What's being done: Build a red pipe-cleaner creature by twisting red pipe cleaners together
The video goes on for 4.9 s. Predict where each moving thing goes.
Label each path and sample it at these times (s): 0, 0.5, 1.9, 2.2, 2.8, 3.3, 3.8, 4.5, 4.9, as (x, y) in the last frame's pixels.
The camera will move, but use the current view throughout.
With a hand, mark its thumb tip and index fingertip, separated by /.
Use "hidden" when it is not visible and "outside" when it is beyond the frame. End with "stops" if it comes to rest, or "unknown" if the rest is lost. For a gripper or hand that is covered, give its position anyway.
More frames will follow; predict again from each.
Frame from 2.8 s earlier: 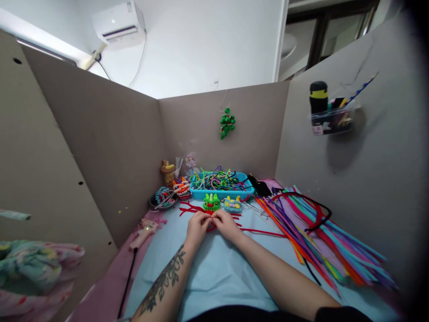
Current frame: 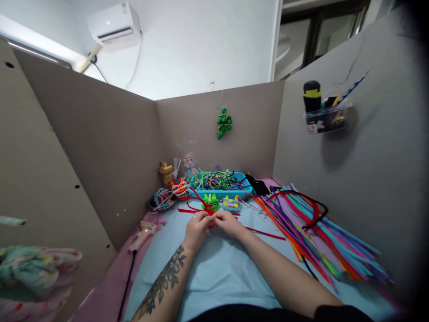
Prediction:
left hand: (209, 221)/(215, 218) (210, 222)/(213, 223) (208, 217)/(203, 214) (207, 215)/(205, 214) (208, 215)/(207, 217) (208, 217)/(210, 215) (210, 219)/(214, 219) (206, 221)/(209, 217) (204, 220)/(207, 220)
right hand: (214, 220)/(212, 226) (214, 222)/(212, 225) (212, 218)/(209, 219) (212, 217)/(210, 219) (212, 218)/(210, 222) (214, 215)/(211, 218) (215, 214)/(213, 218) (214, 216)/(212, 218) (212, 219)/(207, 219)

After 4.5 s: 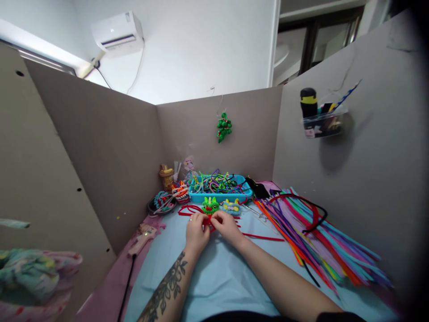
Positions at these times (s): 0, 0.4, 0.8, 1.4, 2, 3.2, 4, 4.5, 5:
red pipe-cleaner creature: (208, 222) (208, 221) (208, 221) (210, 220) (203, 212) (205, 212) (210, 209) (205, 211) (186, 210)
left hand: (206, 224)/(210, 221) (204, 224)/(207, 224) (205, 223)/(208, 225) (201, 214)/(199, 215) (202, 217)/(192, 205) (206, 216)/(195, 206) (202, 215)/(195, 209) (204, 216)/(204, 221) unknown
right hand: (214, 219)/(212, 222) (212, 223)/(207, 222) (212, 222)/(210, 224) (216, 216)/(214, 218) (211, 219)/(208, 219) (211, 217)/(213, 221) (215, 214)/(215, 218) (212, 218)/(211, 221) (224, 212)/(221, 214)

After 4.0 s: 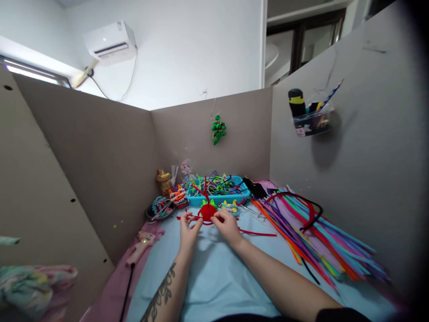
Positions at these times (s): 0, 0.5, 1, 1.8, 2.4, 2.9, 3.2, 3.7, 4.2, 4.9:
red pipe-cleaner creature: (208, 213) (203, 215) (185, 214) (192, 216) (202, 218) (197, 217) (197, 218) (201, 218) stops
left hand: (200, 219)/(193, 213) (202, 220)/(203, 225) unknown
right hand: (213, 217)/(214, 222) (210, 221)/(209, 224) (223, 215)/(220, 217) (220, 207)/(222, 209) (212, 219)/(216, 222) (209, 221)/(213, 224) (206, 230)/(201, 228) (206, 233)/(203, 234) stops

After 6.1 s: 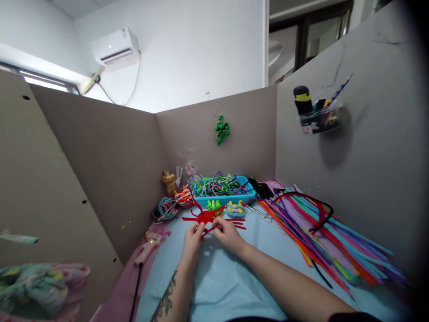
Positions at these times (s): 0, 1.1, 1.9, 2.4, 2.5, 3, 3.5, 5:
red pipe-cleaner creature: (205, 217) (204, 219) (203, 218) (202, 218) (202, 219) (204, 214) (214, 211) (214, 211)
left hand: (205, 223)/(204, 228) (202, 222)/(203, 229) (203, 222)/(203, 228) (202, 222)/(202, 229) (203, 223)/(203, 230) (201, 212)/(203, 214) (213, 214)/(214, 218) (217, 218)/(215, 223)
right hand: (216, 230)/(213, 229) (213, 228)/(212, 231) (222, 213)/(221, 211) (216, 228)/(211, 219) (211, 238)/(204, 232) (202, 288)/(195, 294) (223, 211)/(221, 212) (224, 216)/(221, 216)

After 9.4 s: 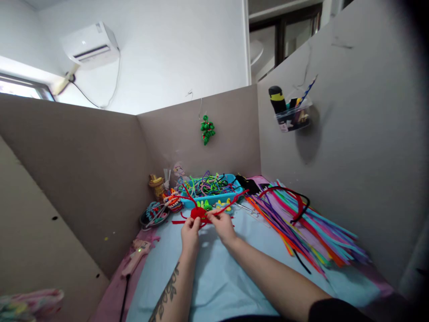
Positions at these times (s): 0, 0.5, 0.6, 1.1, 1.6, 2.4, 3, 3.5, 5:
red pipe-cleaner creature: (198, 214) (202, 214) (204, 214) (202, 213) (201, 216) (198, 215) (204, 216) (197, 214) (184, 214)
left hand: (200, 218)/(198, 226) (203, 218)/(202, 224) (204, 219)/(204, 225) (204, 220)/(205, 221) (202, 219)/(202, 220) unknown
right hand: (208, 214)/(207, 214) (208, 213)/(210, 217) (209, 212)/(210, 217) (208, 214)/(211, 220) (209, 214)/(210, 216) (205, 218)/(205, 218) (208, 214)/(208, 217) (211, 212)/(211, 215) (224, 208)/(221, 210)

